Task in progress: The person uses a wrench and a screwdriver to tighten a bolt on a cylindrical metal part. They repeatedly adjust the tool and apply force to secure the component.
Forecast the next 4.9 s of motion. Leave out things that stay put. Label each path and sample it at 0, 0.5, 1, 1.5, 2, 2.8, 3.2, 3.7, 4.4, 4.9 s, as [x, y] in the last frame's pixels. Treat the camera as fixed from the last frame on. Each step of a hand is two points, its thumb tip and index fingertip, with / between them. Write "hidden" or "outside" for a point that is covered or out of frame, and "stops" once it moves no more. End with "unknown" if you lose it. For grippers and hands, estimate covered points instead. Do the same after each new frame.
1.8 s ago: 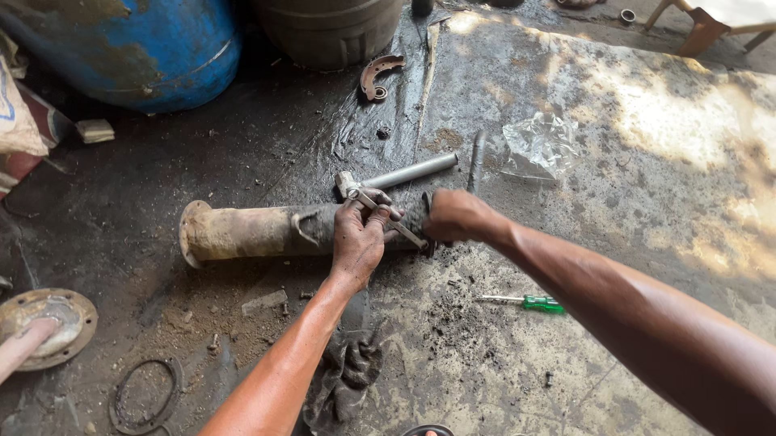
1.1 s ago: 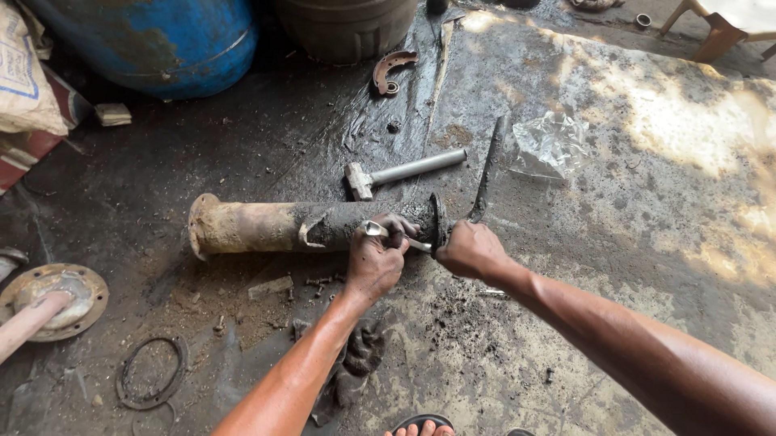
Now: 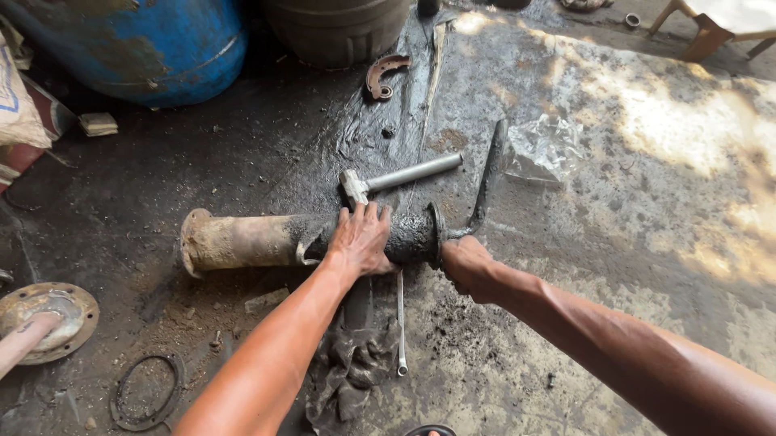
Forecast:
rusty flanged metal cylinder: [310, 240] [308, 237] [313, 223] [313, 219] [315, 224] [313, 221] [313, 221] [316, 222] [315, 229] [315, 229]
small open-end wrench: hidden hidden [444, 244] [448, 250] [469, 248] [444, 243] [447, 249] [451, 249] [471, 279] hidden
dark greasy rag: [352, 371] [352, 371] [352, 371] [352, 371] [352, 371] [352, 371] [352, 371] [352, 371] [350, 342] [389, 299]
left hand: [393, 273]/[380, 207] [395, 270]/[375, 215] [394, 249]/[377, 208] [393, 250]/[377, 210] [393, 254]/[377, 214] [393, 253]/[378, 215] [393, 251]/[383, 211] [393, 252]/[383, 210] [335, 325]/[349, 325] [375, 248]/[373, 270]
right hand: [447, 253]/[443, 265] [447, 247]/[441, 261] [443, 255]/[448, 257] [444, 258]/[444, 258] [466, 249]/[463, 248] [455, 246]/[456, 254] [449, 253]/[453, 257] [454, 251]/[459, 259] [475, 281]/[480, 288] [397, 270]/[396, 269]

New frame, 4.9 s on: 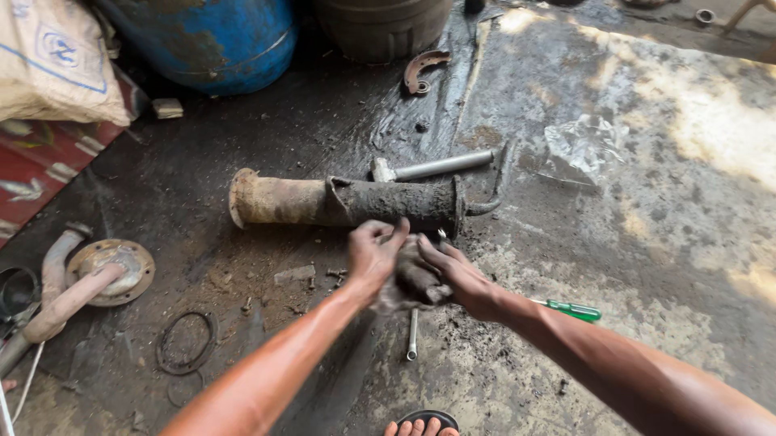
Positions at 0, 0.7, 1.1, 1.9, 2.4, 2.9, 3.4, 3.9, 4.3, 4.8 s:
long silver ring wrench: [413, 317] [413, 317] [413, 317] [413, 317] [413, 317] [413, 317] [413, 317] [415, 307] [417, 301] [425, 258]
small open-end wrench: hidden hidden hidden [502, 273] [486, 209] [453, 211] [453, 219] [452, 226] [458, 218] [525, 240]
dark greasy rag: [412, 276] [397, 229] [421, 233] [408, 284] [352, 309] [325, 287] stops
left hand: [402, 225]/[400, 247] [366, 188]/[421, 197] [400, 203]/[428, 218] [414, 269]/[411, 260] [369, 293]/[369, 285] [392, 276]/[382, 277] [395, 275]/[388, 277] [412, 276]/[405, 280] [413, 287]/[410, 287] [429, 251]/[429, 257]
right hand: [421, 246]/[422, 249] [414, 201]/[411, 185] [413, 197]/[423, 201] [501, 275]/[508, 279] [487, 208]/[483, 213] [459, 181]/[470, 188] [465, 209]/[471, 217] [451, 247]/[462, 249] [461, 229]/[474, 236] [525, 240]/[521, 234]

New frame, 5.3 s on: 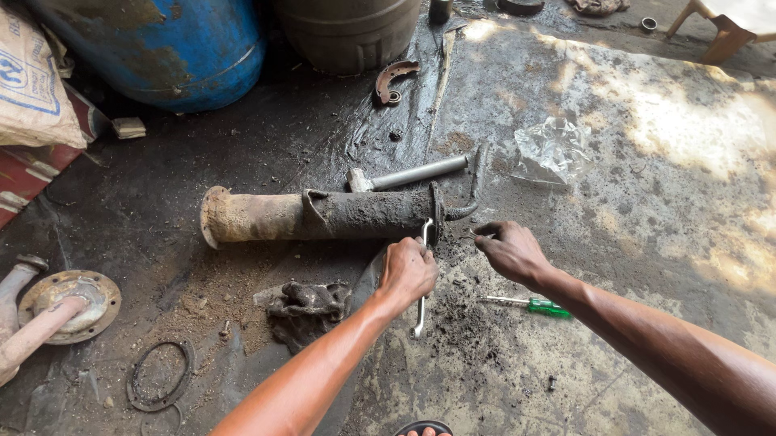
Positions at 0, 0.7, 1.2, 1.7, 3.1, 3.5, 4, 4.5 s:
small open-end wrench: [475, 237] [459, 233] [448, 224] [445, 223] [446, 218] [446, 242] [449, 257] [443, 250]
left hand: [426, 261]/[428, 270] [434, 260]/[429, 271] [435, 262]/[431, 278] [435, 260]/[432, 278] [434, 258]/[425, 238] [434, 253]/[426, 236] [432, 246]/[427, 229] [430, 261]/[427, 236]
right hand: [481, 238]/[476, 233] [464, 234]/[461, 230] [455, 222]/[457, 238] [454, 221]/[450, 228] [451, 208]/[441, 214] [447, 235]/[430, 238] [446, 261]/[441, 262] [447, 251]/[435, 252]

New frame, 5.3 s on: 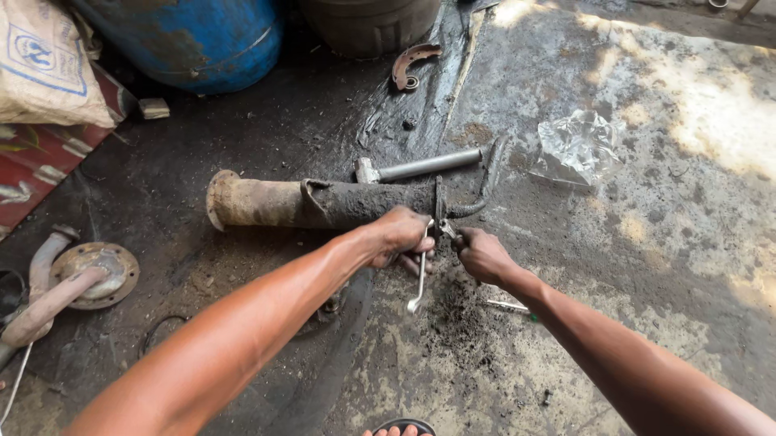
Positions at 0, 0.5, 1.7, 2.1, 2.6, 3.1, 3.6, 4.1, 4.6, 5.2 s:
small open-end wrench: [455, 236] [450, 238] [457, 240] [456, 225] [453, 229] [449, 233] [446, 237] [454, 230] [464, 220] hidden
left hand: [428, 235]/[431, 233] [428, 256]/[427, 232] [429, 258]/[430, 233] [430, 257]/[429, 226] [433, 259]/[437, 250] [428, 250]/[440, 225] [429, 245]/[445, 232] [428, 248]/[429, 220] [430, 250]/[435, 226] [430, 250]/[433, 235]
right hand: [461, 242]/[453, 246] [460, 241]/[446, 239] [462, 247]/[461, 253] [459, 230]/[461, 242] [440, 228]/[448, 240] [439, 230]/[438, 244] [443, 250]/[442, 259] [471, 239]/[472, 252] [469, 225]/[471, 227] [460, 205]/[466, 213]

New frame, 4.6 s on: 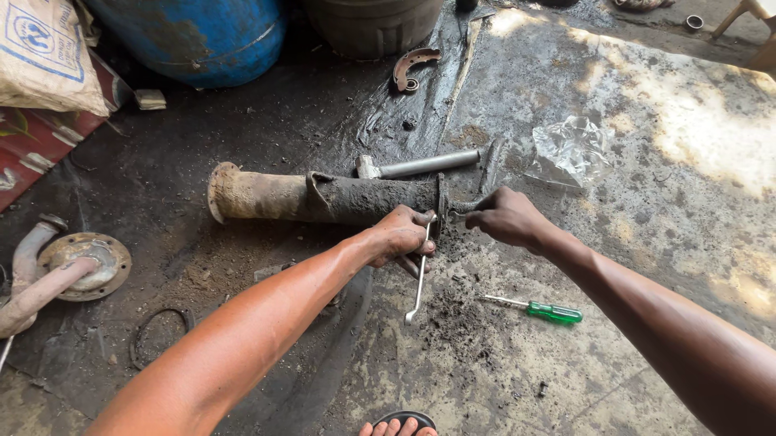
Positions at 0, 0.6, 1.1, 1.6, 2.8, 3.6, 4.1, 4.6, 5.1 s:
right hand: [468, 221]/[470, 223] [459, 202]/[465, 210] [460, 216]/[465, 225] [458, 239]/[461, 257] [465, 226]/[468, 232] [466, 232]/[469, 239] [467, 229]/[465, 227] [475, 226]/[476, 226] [471, 222]/[472, 228]

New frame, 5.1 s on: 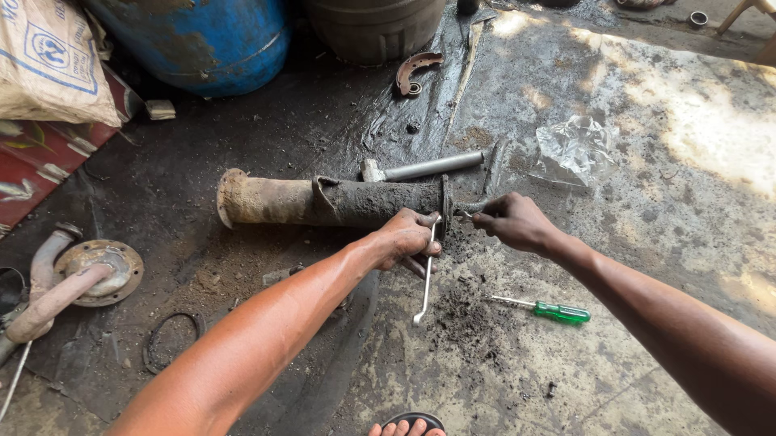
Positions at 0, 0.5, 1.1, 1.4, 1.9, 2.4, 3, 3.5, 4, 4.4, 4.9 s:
long silver ring wrench: [429, 269] [429, 269] [429, 270] [428, 271] [427, 270] [429, 272] [429, 272] [428, 271] [427, 271] [434, 236] [436, 271]
left hand: [436, 246]/[437, 220] [437, 246]/[439, 219] [435, 247]/[436, 217] [435, 247]/[437, 218] [436, 245]/[439, 230] [434, 248]/[435, 218] [435, 249]/[437, 219] [438, 248]/[440, 218] [435, 256]/[436, 237] [445, 214]/[446, 216] [443, 243]/[443, 226]
right hand: [476, 221]/[477, 227] [468, 221]/[471, 232] [466, 223]/[472, 233] [468, 219]/[470, 231] [462, 231]/[477, 236] [476, 221]/[470, 218] [475, 226]/[474, 222] [464, 218]/[466, 230] [460, 219]/[468, 229] [463, 222]/[477, 229] [471, 221]/[481, 219]

